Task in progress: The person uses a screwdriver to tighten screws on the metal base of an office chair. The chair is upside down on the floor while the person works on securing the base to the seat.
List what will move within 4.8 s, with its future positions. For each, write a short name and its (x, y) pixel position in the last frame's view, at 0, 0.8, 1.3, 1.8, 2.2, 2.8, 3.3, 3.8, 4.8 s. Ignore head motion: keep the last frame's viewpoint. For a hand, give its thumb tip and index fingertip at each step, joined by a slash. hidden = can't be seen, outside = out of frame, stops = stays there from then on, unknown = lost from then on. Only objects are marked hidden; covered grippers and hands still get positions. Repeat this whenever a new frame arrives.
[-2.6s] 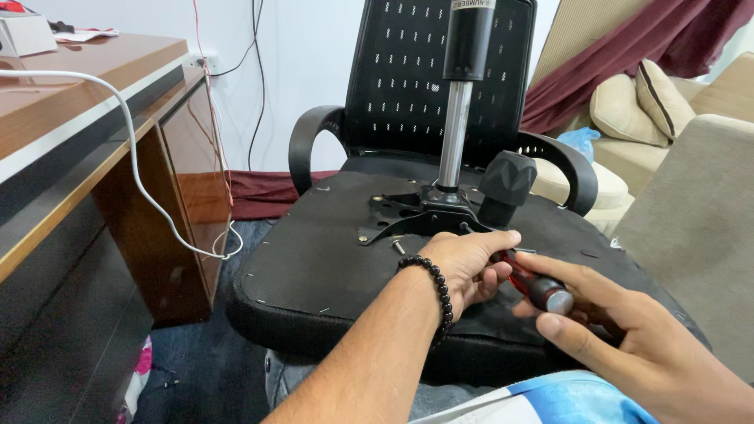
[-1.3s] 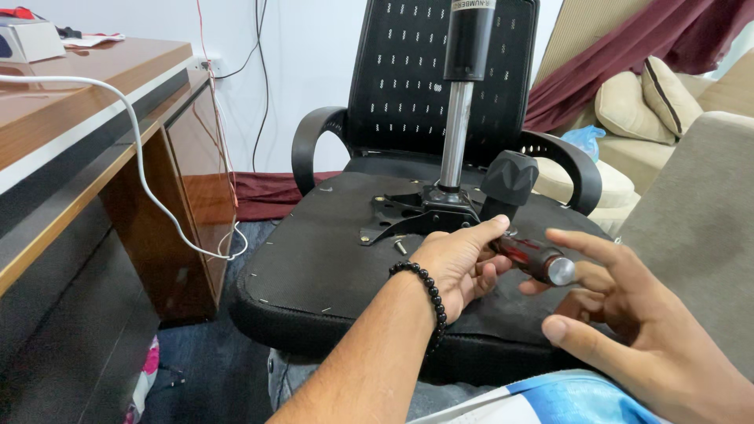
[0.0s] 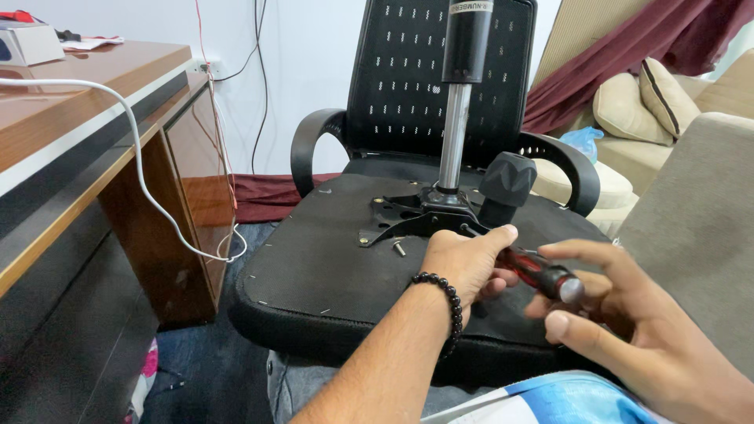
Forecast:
red and black screwdriver: (522, 263) (524, 267) (521, 273) (532, 271) (533, 274) (530, 267) (523, 265) (522, 268) (529, 261)
left hand: (510, 228)/(509, 257) (516, 224)/(513, 263) (513, 222)/(524, 247) (534, 229)/(547, 251) (540, 239)/(545, 247) (524, 235)/(478, 221) (515, 232)/(507, 251) (517, 233)/(516, 257) (512, 232)/(524, 265)
right hand: (557, 313)/(556, 266) (564, 304)/(560, 269) (560, 313)/(549, 271) (572, 301)/(559, 263) (579, 288)/(585, 276) (573, 288)/(578, 280) (560, 302)/(566, 272) (559, 296)/(572, 288) (569, 292)/(579, 266)

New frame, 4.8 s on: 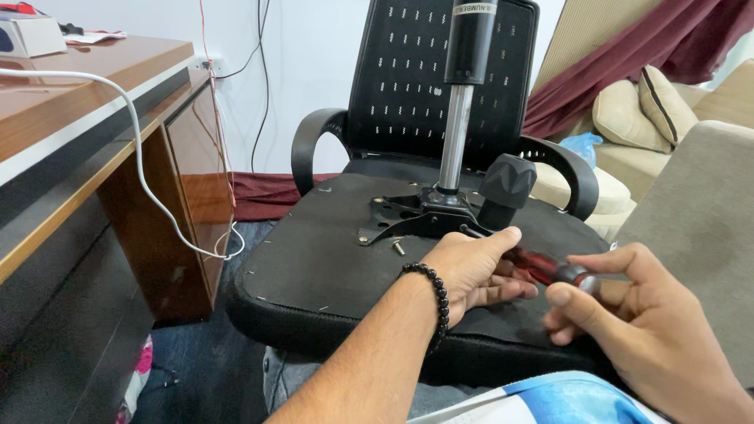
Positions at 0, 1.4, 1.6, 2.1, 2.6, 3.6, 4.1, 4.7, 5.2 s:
red and black screwdriver: (529, 261) (525, 264) (524, 264) (521, 264) (523, 265) (519, 271) (521, 267) (518, 274) (518, 277)
left hand: (513, 232)/(524, 265) (517, 233)/(521, 255) (516, 230)/(515, 261) (514, 230)/(515, 256) (515, 234)/(516, 257) (512, 237)/(514, 264) stops
right hand: (569, 293)/(579, 267) (571, 292)/(572, 245) (572, 295)/(564, 266) (572, 307)/(559, 260) (572, 303)/(563, 259) (551, 316)/(572, 288) (560, 297)/(571, 278) (551, 308)/(542, 272) (547, 316)/(539, 280)

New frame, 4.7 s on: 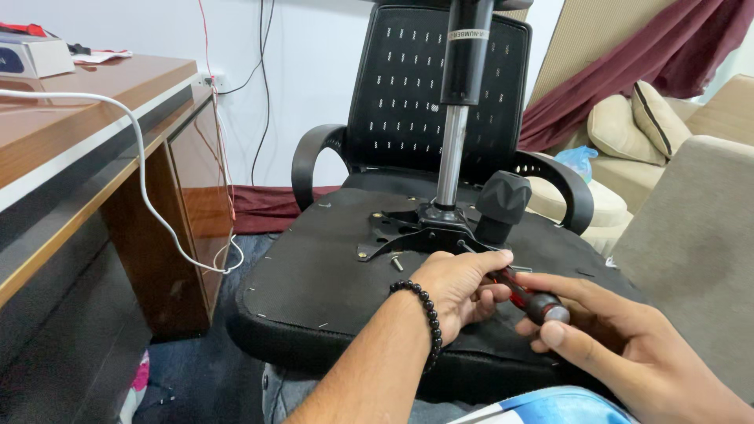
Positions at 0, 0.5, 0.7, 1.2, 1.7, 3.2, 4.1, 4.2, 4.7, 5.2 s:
red and black screwdriver: (514, 287) (514, 290) (512, 286) (513, 288) (515, 284) (526, 283) (525, 288) (521, 285) (528, 285) (529, 286)
left hand: (505, 251)/(506, 272) (507, 254)/(506, 274) (502, 255)/(510, 276) (506, 259)/(509, 277) (510, 258)/(513, 278) (515, 248)/(518, 272) (521, 263)/(524, 290) (514, 264)/(515, 282) (530, 250)/(512, 287) (522, 259)/(516, 288)
right hand: (546, 322)/(538, 285) (543, 330)/(535, 293) (545, 327)/(556, 304) (547, 326)/(562, 297) (554, 322)/(561, 291) (552, 329)/(545, 282) (541, 275)/(551, 324) (518, 301)/(528, 319) (527, 314)/(544, 290) (527, 299)/(530, 298)

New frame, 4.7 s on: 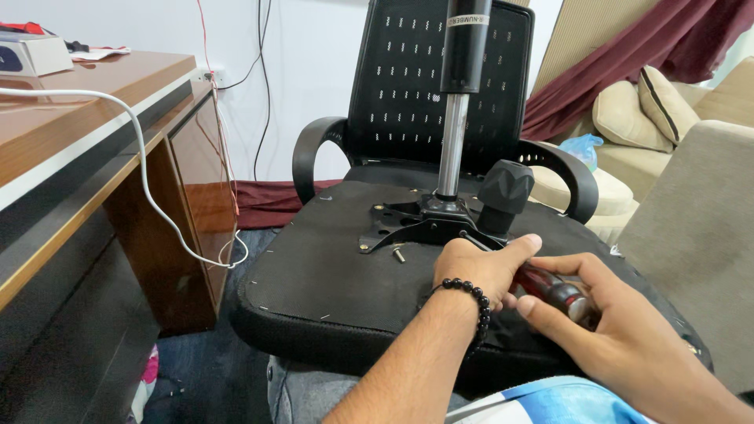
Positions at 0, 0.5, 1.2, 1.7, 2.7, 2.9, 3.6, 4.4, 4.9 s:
left hand: (532, 241)/(514, 279) (524, 250)/(518, 279) (518, 245)/(512, 278) (518, 250)/(506, 271) (511, 235)/(510, 280) (513, 234)/(509, 279) (513, 243)/(513, 290) (509, 236)/(520, 239) (509, 233)/(495, 230)
right hand: (529, 306)/(547, 281) (528, 291)/(532, 289) (568, 273)/(560, 292) (532, 312)/(542, 276) (543, 305)/(542, 258) (551, 303)/(553, 261) (534, 298)/(547, 271) (549, 305)/(546, 276) (572, 308)/(568, 268)

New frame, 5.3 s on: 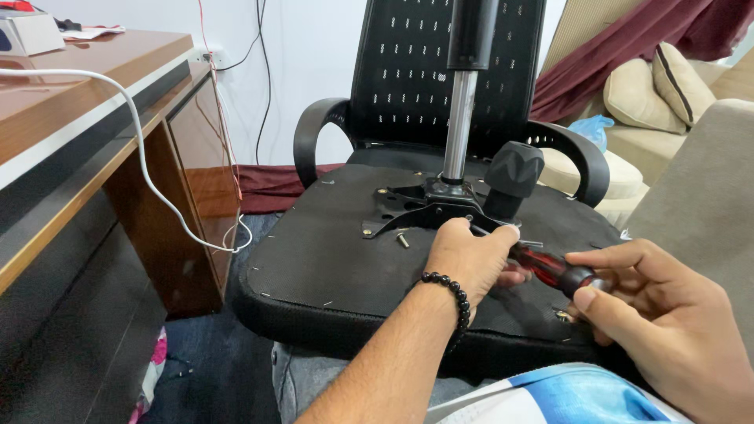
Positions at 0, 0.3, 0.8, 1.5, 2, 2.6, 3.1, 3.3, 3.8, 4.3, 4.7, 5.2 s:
red and black screwdriver: (533, 259) (532, 263) (527, 260) (530, 263) (520, 275) (521, 274) (523, 283) (524, 278) (534, 265) (537, 262) (533, 264) (533, 270)
left hand: (513, 227)/(501, 239) (515, 225)/(513, 245) (512, 221)/(520, 227) (518, 224)/(525, 242) (514, 224)/(520, 251) (523, 241)/(532, 244) (522, 236)/(530, 245) (519, 233)/(526, 244) (536, 226)/(550, 240) (543, 225)/(548, 248) (544, 222)/(552, 248) (539, 218)/(548, 247)
right hand: (587, 301)/(582, 267) (579, 307)/(580, 275) (571, 293)/(554, 262) (547, 308)/(564, 266) (544, 318)/(536, 271) (546, 320)/(537, 276) (534, 324)/(523, 275) (542, 322)/(542, 279) (565, 297)/(551, 260) (568, 293)/(575, 261) (571, 293)/(566, 265) (567, 307)/(557, 262)

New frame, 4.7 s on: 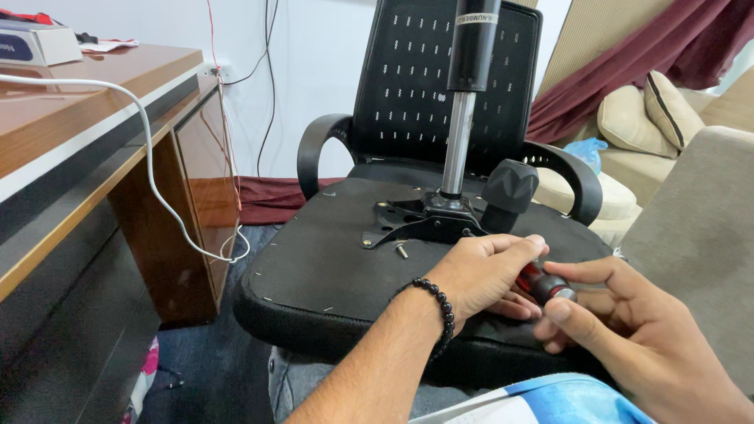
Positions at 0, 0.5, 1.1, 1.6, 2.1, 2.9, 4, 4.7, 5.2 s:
red and black screwdriver: (530, 278) (530, 284) (527, 275) (523, 280) (523, 277) (510, 304) (529, 268) (528, 279) (528, 272)
left hand: (541, 237)/(548, 263) (536, 233)/(544, 261) (526, 235)/(532, 249) (522, 237)/(527, 256) (522, 235)/(527, 254) (515, 248)/(517, 256) (499, 221)/(490, 260) (522, 235)/(525, 246) (513, 234)/(514, 241)
right hand: (567, 308)/(562, 280) (563, 321)/(553, 277) (569, 303)/(563, 283) (565, 314)/(547, 275) (555, 313)/(543, 263) (529, 334)/(511, 282) (573, 304)/(574, 279) (559, 316)/(564, 280) (567, 309)/(575, 280)

